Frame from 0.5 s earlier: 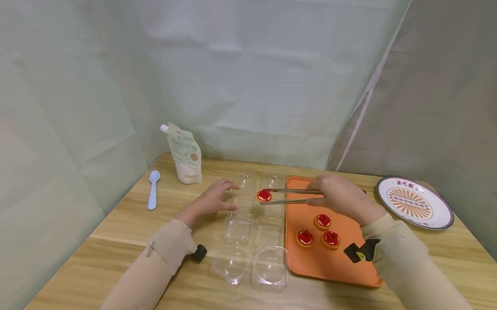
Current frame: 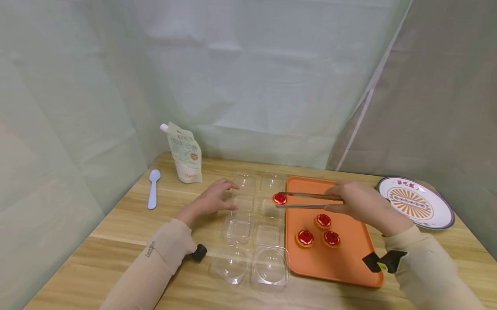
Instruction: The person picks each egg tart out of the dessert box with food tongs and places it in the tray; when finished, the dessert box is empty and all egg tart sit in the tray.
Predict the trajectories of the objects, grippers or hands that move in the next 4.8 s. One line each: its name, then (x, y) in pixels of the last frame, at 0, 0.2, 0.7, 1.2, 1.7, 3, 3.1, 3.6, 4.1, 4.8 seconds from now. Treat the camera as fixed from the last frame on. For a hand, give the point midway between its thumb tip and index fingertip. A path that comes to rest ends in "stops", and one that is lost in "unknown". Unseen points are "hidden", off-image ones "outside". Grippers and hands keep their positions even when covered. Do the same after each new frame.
metal food tongs: (318, 201) (323, 204) (333, 209) (339, 218) (337, 222) (345, 222) (349, 222) (367, 224) (387, 230) (398, 238)
egg tart with red topping: (280, 199) (285, 201) (296, 207) (302, 216) stops
right hand: (318, 207) (324, 209) (335, 216) (340, 225) (338, 228) (351, 235) (355, 235) (372, 240) (393, 246) (405, 250)

